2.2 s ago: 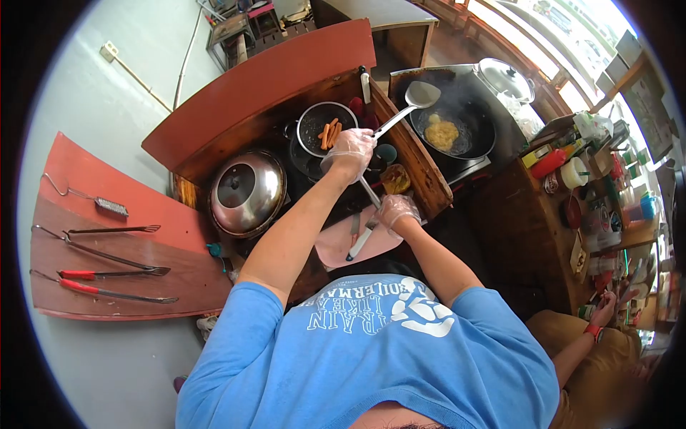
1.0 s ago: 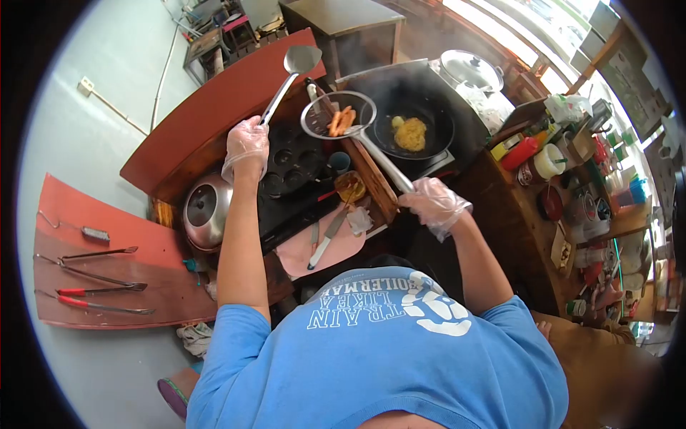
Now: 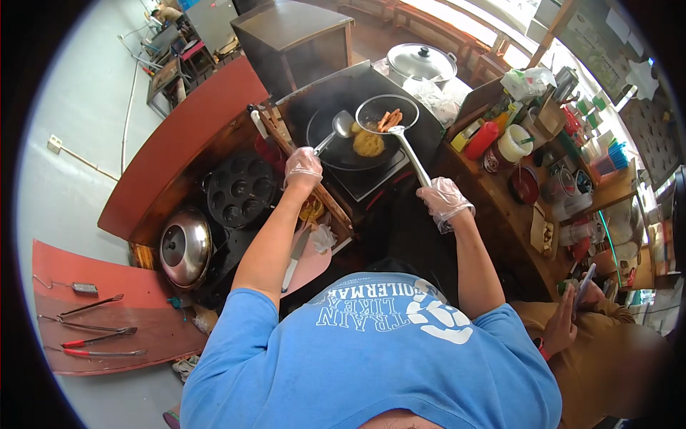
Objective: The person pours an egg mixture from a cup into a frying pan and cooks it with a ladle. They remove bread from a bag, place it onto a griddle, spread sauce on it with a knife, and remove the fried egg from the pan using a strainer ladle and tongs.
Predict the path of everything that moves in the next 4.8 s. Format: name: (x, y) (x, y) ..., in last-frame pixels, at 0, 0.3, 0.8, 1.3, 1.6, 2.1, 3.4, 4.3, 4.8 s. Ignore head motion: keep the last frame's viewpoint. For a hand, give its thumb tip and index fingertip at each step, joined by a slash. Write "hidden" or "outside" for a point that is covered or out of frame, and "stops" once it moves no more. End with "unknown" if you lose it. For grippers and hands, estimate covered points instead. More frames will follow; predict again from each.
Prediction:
metal ladle with pink handle: (330, 137) (340, 138) (344, 136) (348, 145) (344, 142) (332, 163) (343, 141) (325, 133) (341, 138)
long-handled mesh strainer: (397, 130) (403, 129) (406, 130) (405, 129) (406, 128) (408, 127) (420, 131) (388, 142) (380, 144)
fried egg: (368, 143) (368, 143) (371, 145) (371, 149) (372, 149) (370, 144) (363, 120) (348, 111) (371, 128)
fried sausage pieces: (389, 120) (396, 119) (402, 120) (401, 120) (401, 119) (406, 115) (414, 121) (382, 132) hidden
left hand: (314, 152)/(313, 155) (321, 156)/(320, 152) (326, 158)/(322, 155) (332, 164)/(331, 163) (329, 161)/(328, 160) (312, 166)/(309, 167) (319, 163)/(316, 167) (307, 153)/(303, 158) (307, 143)/(310, 144)
right hand: (420, 190)/(426, 200) (423, 190)/(432, 198) (427, 193)/(435, 201) (425, 192)/(433, 199) (426, 189)/(434, 198) (432, 187)/(438, 196) (447, 190)/(455, 199) (418, 201)/(420, 202) (410, 202)/(416, 209)

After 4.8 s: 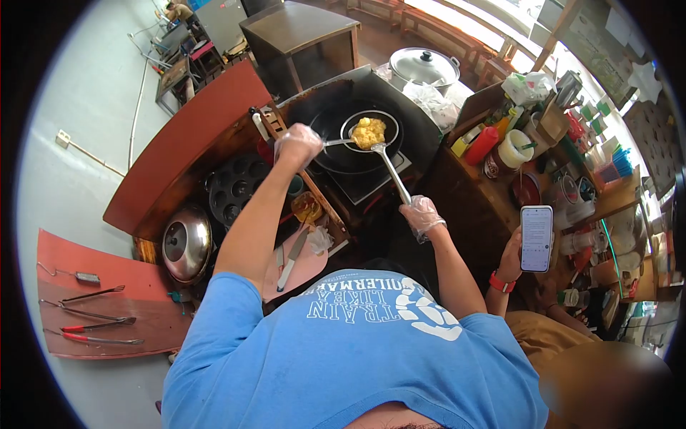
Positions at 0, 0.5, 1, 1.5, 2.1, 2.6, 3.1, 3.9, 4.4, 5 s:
metal ladle with pink handle: (339, 142) (335, 116) (322, 146) (335, 164) (341, 170) stops
long-handled mesh strainer: (378, 148) (378, 145) (370, 149) (362, 153) stops
fried egg: (369, 132) (369, 129) (360, 135) (350, 139) stops
domed steel lid with black knob: (185, 243) (185, 243) (185, 243) (185, 243) (186, 243) (203, 217) (238, 188) stops
left hand: (302, 147)/(305, 147) (316, 100)/(311, 102) (309, 159)/(308, 162) (309, 182)/(294, 177) (169, 236)/(167, 234) (182, 205)/(179, 199) (223, 172)/(222, 172) (233, 181)/(221, 165) (220, 178)/(209, 168) (354, 276)/(362, 257)
right hand: (404, 207)/(410, 213) (399, 202)/(402, 208) (379, 199)/(382, 201) (366, 196)/(369, 202) (369, 207)/(370, 209) (382, 252)/(382, 253) (389, 321)/(395, 322) (406, 312)/(426, 301) (424, 295)/(446, 280) (437, 242)/(443, 238)

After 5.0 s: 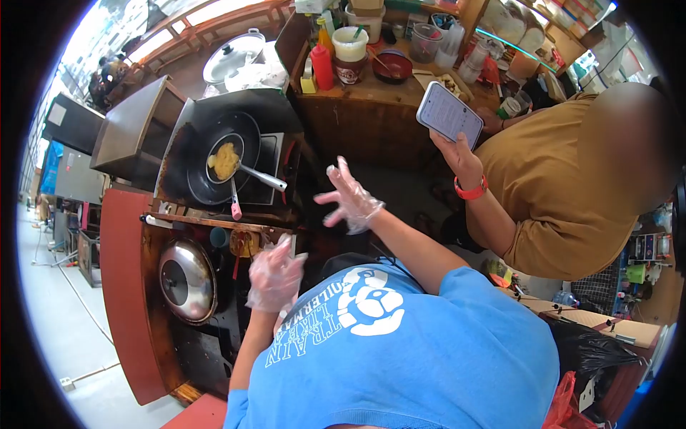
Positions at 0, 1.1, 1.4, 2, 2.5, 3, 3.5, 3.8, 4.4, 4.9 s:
clear plastic bag of bread: hidden hidden hidden hidden (509, 21) (509, 21) (508, 21) (515, 26) (511, 6) (414, 51)
left hand: (299, 257)/(284, 237) (326, 273)/(338, 260) (322, 271)/(329, 259) (325, 209)/(322, 198) (348, 160)/(346, 151) (351, 143)/(349, 135) (352, 129)/(351, 122) (353, 130)/(353, 123) (356, 156)/(354, 149) (279, 263)/(272, 244)
right hand: (330, 167)/(344, 160) (337, 180)/(306, 173) (341, 162)/(328, 164) (376, 110)/(371, 114) (423, 80)/(421, 79) (494, 19)/(490, 19) (511, 14)/(507, 14) (525, 21)/(521, 18) (536, 8)/outside outside

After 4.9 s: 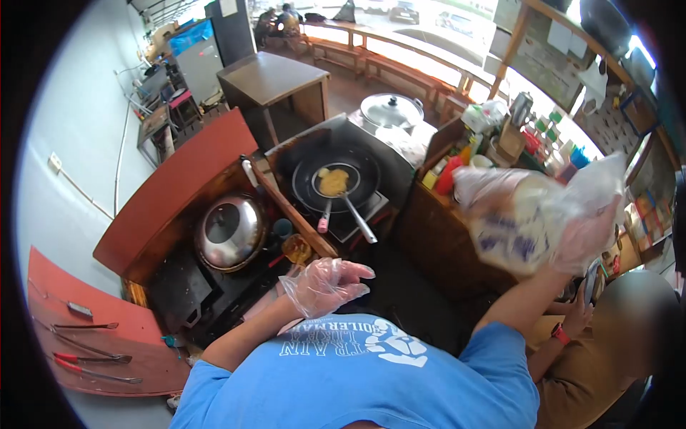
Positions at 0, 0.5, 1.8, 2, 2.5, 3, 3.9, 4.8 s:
clear plastic bag of bread: (525, 218) (310, 351) (290, 345) (300, 343) (311, 332) (306, 331) (305, 337) (300, 333)
left hand: (363, 287)/(369, 272) (303, 411)/(300, 319) (279, 418)/(295, 420) (284, 406)/(297, 412) (306, 378)/(331, 377) (290, 413)/(307, 404) (315, 358)/(312, 320) (280, 345)/(289, 330)
right hand: (610, 205)/(608, 190) (326, 305)/(296, 272) (298, 245)/(286, 258) (328, 288)/(320, 289) (473, 241)/(470, 244) (312, 295)/(301, 296) (311, 306)/(310, 306) (313, 309)/(305, 305)

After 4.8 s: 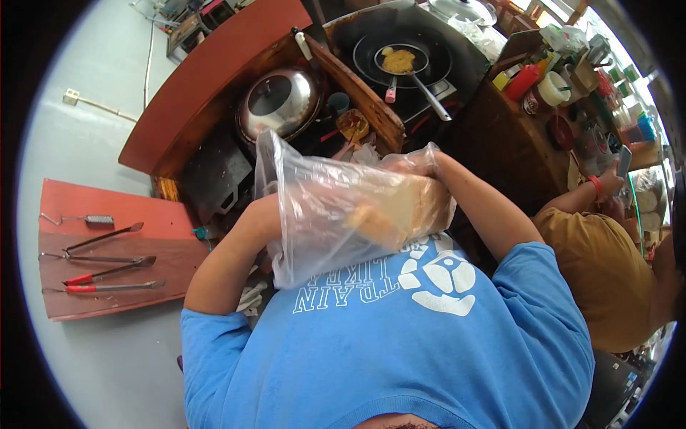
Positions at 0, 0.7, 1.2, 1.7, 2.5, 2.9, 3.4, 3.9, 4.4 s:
clear plastic bag of bread: (359, 209) (357, 186) (344, 193) (306, 177) (332, 197) (330, 204) (357, 180) (224, 179) (284, 118)
slice of bread: (377, 222) (219, 197) (212, 172) stops
left hand: (341, 216)/(353, 199) (204, 202)/(209, 199) (263, 211)/(236, 188) (256, 150)/(265, 155) (291, 135)/(287, 148) (289, 166)/(296, 144) (278, 168)/(278, 165) (223, 95)/(212, 82) (278, 114)/(285, 107)
right hand: (378, 181)/(366, 179) (360, 181)/(355, 179) (345, 185)/(339, 179) (414, 131)/(360, 116) (315, 211)/(309, 193) (297, 207)/(304, 211) (327, 154)/(330, 151) (152, 103)/(167, 113) (292, 105)/(271, 78)

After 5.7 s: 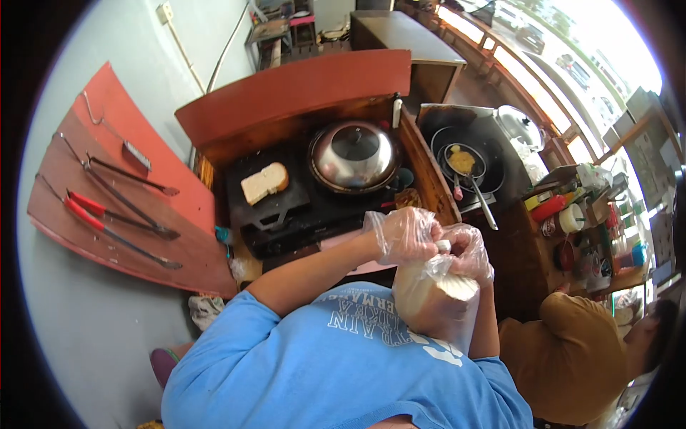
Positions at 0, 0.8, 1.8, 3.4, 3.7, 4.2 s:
clear plastic bag of bread: (437, 295) (453, 304) (595, 230) hidden hidden hidden
left hand: (431, 252)/(428, 243) (468, 253)/(456, 246) (602, 214)/(603, 192) (472, 224)/(463, 224) (463, 229)/(455, 229) (375, 267)/(369, 266)
right hand: (439, 260)/(439, 249) (467, 261)/(469, 250) (603, 217)/(604, 203) (589, 238)/(591, 237) (589, 237)/(592, 240) (613, 217)/(615, 224)

